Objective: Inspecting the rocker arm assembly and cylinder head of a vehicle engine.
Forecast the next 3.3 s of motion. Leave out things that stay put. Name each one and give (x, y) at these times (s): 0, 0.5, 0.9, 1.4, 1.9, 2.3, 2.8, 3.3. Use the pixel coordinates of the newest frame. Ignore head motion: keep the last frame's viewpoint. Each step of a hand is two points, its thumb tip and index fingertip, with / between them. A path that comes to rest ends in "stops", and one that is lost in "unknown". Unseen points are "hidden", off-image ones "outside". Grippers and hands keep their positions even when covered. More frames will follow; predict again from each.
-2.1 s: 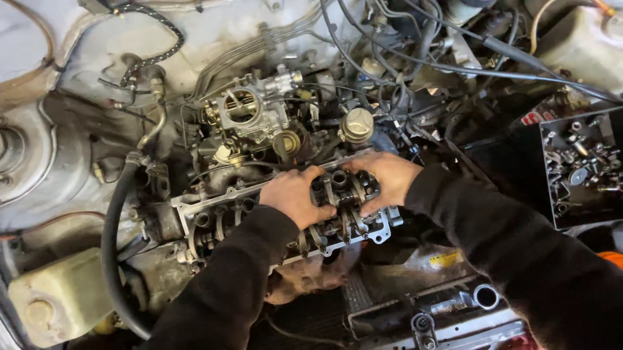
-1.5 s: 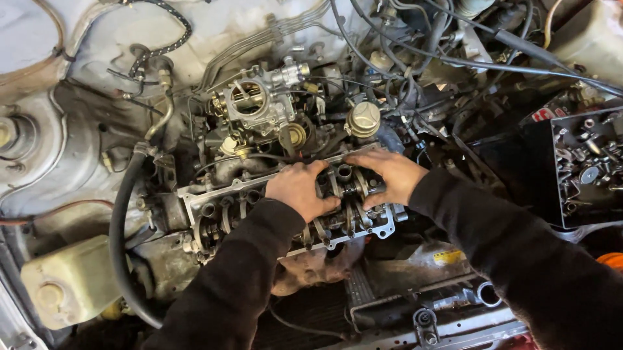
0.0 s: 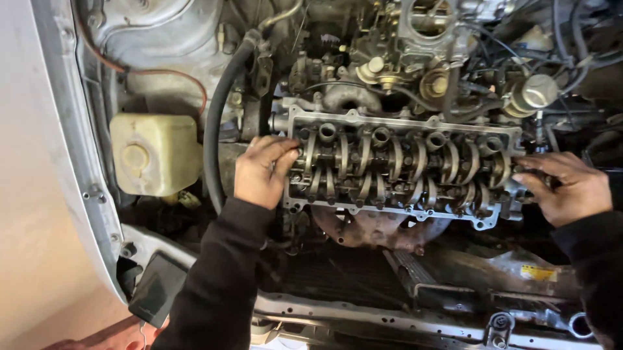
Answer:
metal rocker arm shaft assembly: (401, 167) (404, 167) (409, 164) (365, 157) (354, 154) (351, 159) (350, 160) (380, 161)
left hand: (294, 152)/(295, 143) (296, 146)/(295, 124) (317, 176)/(315, 116) (318, 175)/(312, 113) (314, 173)/(307, 110) (307, 171)/(296, 125) (293, 154)/(292, 136) (293, 154)/(293, 136)
right hand: (517, 175)/(524, 165) (527, 177)/(533, 168) (528, 177)/(533, 167) (346, 185)/(350, 115) (332, 177)/(329, 113) (332, 174)/(325, 116) (331, 174)/(326, 117) (434, 171)/(471, 131)

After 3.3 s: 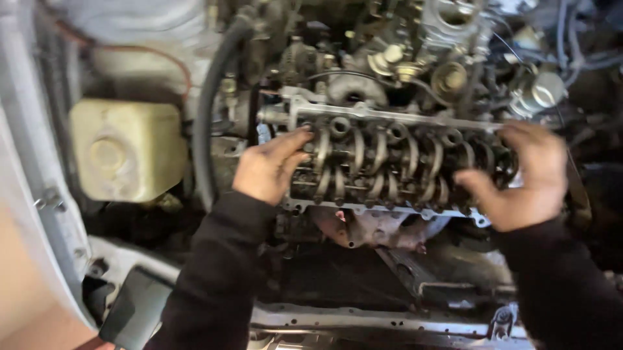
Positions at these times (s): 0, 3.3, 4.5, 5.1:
metal rocker arm shaft assembly: (404, 163) (423, 165) (441, 169) (402, 174)
left hand: (304, 155)/(306, 134) (379, 182)/(395, 151) (421, 182)/(438, 136) (391, 148)/(370, 101)
right hand: (457, 174)/(502, 132) (522, 175)/(529, 158) (517, 179)/(521, 163) (514, 181)/(517, 170)

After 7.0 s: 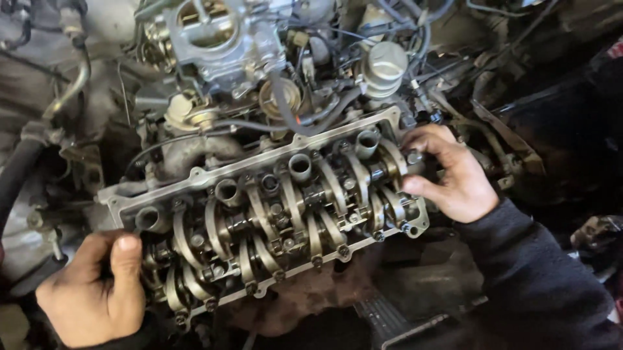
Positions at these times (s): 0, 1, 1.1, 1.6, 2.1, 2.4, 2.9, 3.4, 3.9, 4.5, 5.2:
metal rocker arm shaft assembly: (277, 219) (277, 219) (278, 218) (276, 221) (315, 213) (305, 210) (318, 208) (312, 213) stops
left hand: (132, 240)/(125, 243) (105, 230)/(114, 256) (106, 226)/(112, 255) (110, 234)/(116, 255) (373, 247)/(348, 183) (365, 211)/(354, 149) (377, 203)/(387, 132) (389, 194)/(385, 135) (390, 177)/(387, 133) (388, 188)/(391, 136) (360, 202)/(343, 129)
right hand: (401, 186)/(412, 156) (406, 180)/(415, 157) (404, 186)/(415, 155) (405, 192)/(415, 158) (403, 194)/(414, 157) (405, 193)/(420, 155) (410, 192)/(419, 147) (413, 191)/(414, 141) (411, 188)/(405, 124) (397, 189)/(400, 132) (382, 193)/(395, 131)

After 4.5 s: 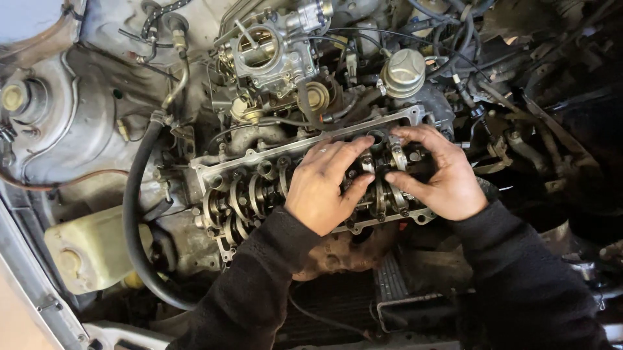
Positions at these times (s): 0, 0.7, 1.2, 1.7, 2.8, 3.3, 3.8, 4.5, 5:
left hand: (369, 178)/(369, 139) (351, 186)/(340, 130) (346, 195)/(330, 139) (350, 183)/(342, 138) (344, 201)/(342, 141) (294, 188)/(283, 156) (321, 208)/(302, 142) (317, 205)/(308, 135) (316, 200)/(314, 141)
right hand: (390, 179)/(393, 133) (375, 181)/(391, 131) stops

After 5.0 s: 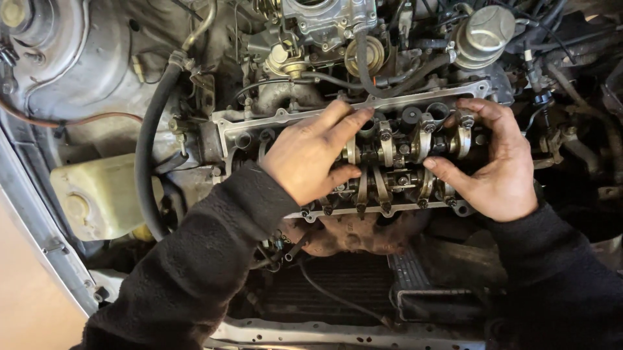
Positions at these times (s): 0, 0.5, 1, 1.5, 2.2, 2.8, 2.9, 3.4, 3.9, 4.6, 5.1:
metal rocker arm shaft assembly: (352, 156) (350, 157) (352, 157) (351, 158) (352, 159) (355, 161) (357, 160) (358, 161) (359, 160) (358, 164) (379, 154)
left hand: (353, 175)/(362, 106) (331, 185)/(357, 108) (330, 183)/(356, 107) (325, 182)/(352, 109) (326, 174)/(357, 109) (309, 167)/(352, 108) (307, 162)/(353, 111) (317, 169)/(351, 113) (347, 173)/(356, 120) (347, 169)/(355, 111) unknown
right hand: (426, 164)/(460, 106) (427, 165)/(461, 109) (427, 163)/(464, 108) (428, 164)/(462, 110) (428, 163)/(466, 111) (426, 165)/(469, 120) (431, 163)/(468, 119) (442, 162)/(473, 114) (432, 166)/(464, 117) (432, 165)/(461, 123) (458, 158)/(463, 145)

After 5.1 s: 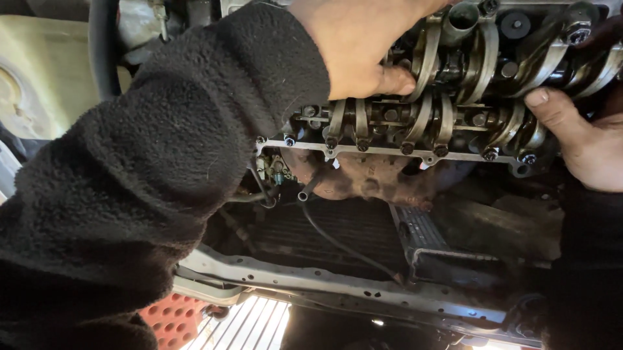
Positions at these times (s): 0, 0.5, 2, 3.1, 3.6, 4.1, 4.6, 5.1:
metal rocker arm shaft assembly: (428, 78) (430, 75) (427, 78) (427, 73) (423, 80) (423, 79) (421, 79) (416, 83)
right hand: (537, 96)/(547, 80) (537, 95)/(552, 75) (535, 92)/(614, 31) (538, 97)/outside (538, 95)/outside (539, 101)/(551, 67) (536, 97)/(544, 59) (542, 95)/(592, 49)

